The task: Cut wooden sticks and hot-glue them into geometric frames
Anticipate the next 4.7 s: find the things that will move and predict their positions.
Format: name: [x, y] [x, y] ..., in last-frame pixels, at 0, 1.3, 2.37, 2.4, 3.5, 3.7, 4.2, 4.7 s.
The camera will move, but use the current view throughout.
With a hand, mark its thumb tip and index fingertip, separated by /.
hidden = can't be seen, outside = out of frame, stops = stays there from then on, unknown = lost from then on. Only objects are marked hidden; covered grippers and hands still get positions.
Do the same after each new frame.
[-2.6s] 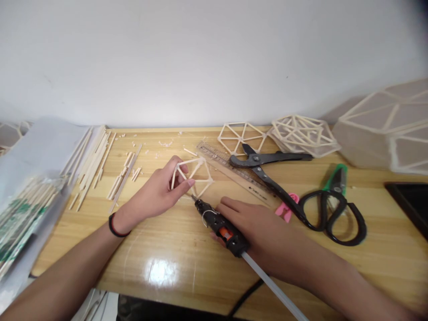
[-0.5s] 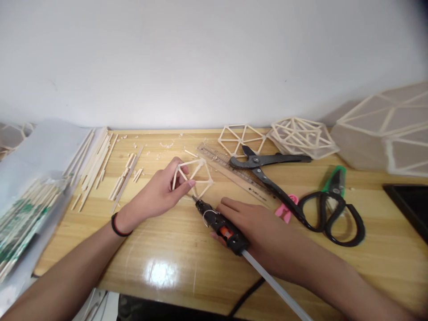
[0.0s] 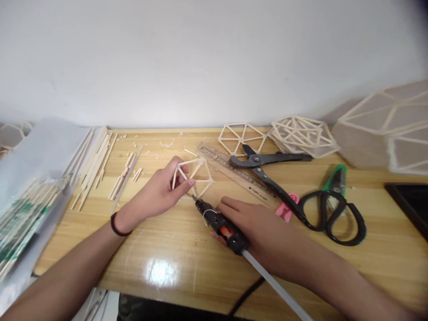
right hand: [224, 231]/[219, 229] [233, 235]/[219, 230] [232, 234]/[221, 230] [233, 235]/[220, 229] [227, 232]/[219, 229] [224, 229]/[220, 229] [229, 233]/[221, 230] [230, 234]/[220, 230]

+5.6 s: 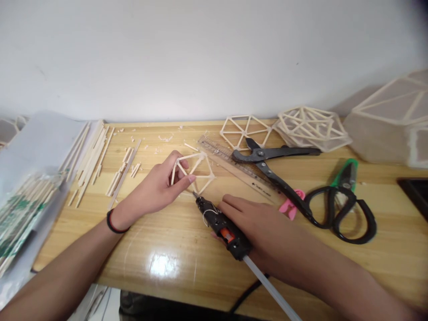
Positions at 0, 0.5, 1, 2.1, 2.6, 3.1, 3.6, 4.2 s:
right hand: [241, 235]/[218, 224] [240, 235]/[219, 226] [241, 236]/[220, 228] [245, 239]/[224, 230] [248, 240]/[223, 231] [246, 239]/[223, 231] [241, 237]/[220, 226] [243, 237]/[218, 225]

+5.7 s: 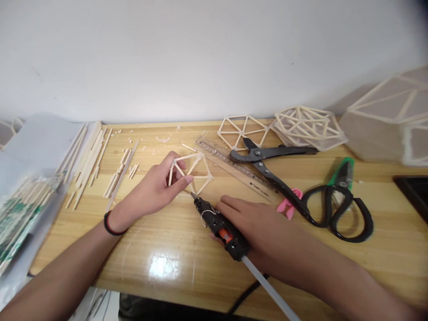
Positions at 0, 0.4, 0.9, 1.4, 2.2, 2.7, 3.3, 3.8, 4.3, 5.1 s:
right hand: [234, 233]/[216, 225] [234, 233]/[216, 225] [233, 232]/[216, 225] [232, 232]/[216, 226] [230, 233]/[218, 228] [231, 233]/[219, 228] [230, 232]/[217, 227] [230, 232]/[217, 226] [229, 232]/[218, 227] [216, 225]/[216, 230]

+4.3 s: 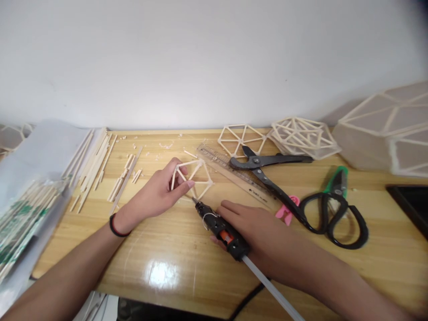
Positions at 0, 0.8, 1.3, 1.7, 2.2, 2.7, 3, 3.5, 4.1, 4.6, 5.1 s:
black hot glue gun: [223, 231] [222, 226] [221, 214] [219, 207] [222, 208] [226, 207] stops
left hand: [195, 182]/[185, 179] [192, 183]/[184, 181] [194, 191]/[185, 179] [191, 191]/[183, 173] [193, 192]/[185, 175] [194, 191]/[187, 175] stops
right hand: [230, 238]/[219, 232] [218, 230]/[217, 234] [209, 222]/[222, 222] [204, 216]/[213, 217] [208, 214]/[223, 222] [213, 213]/[228, 221] [213, 214]/[224, 219] [214, 213]/[223, 219] [214, 216]/[231, 222] [214, 212]/[227, 219] [215, 213]/[227, 219]

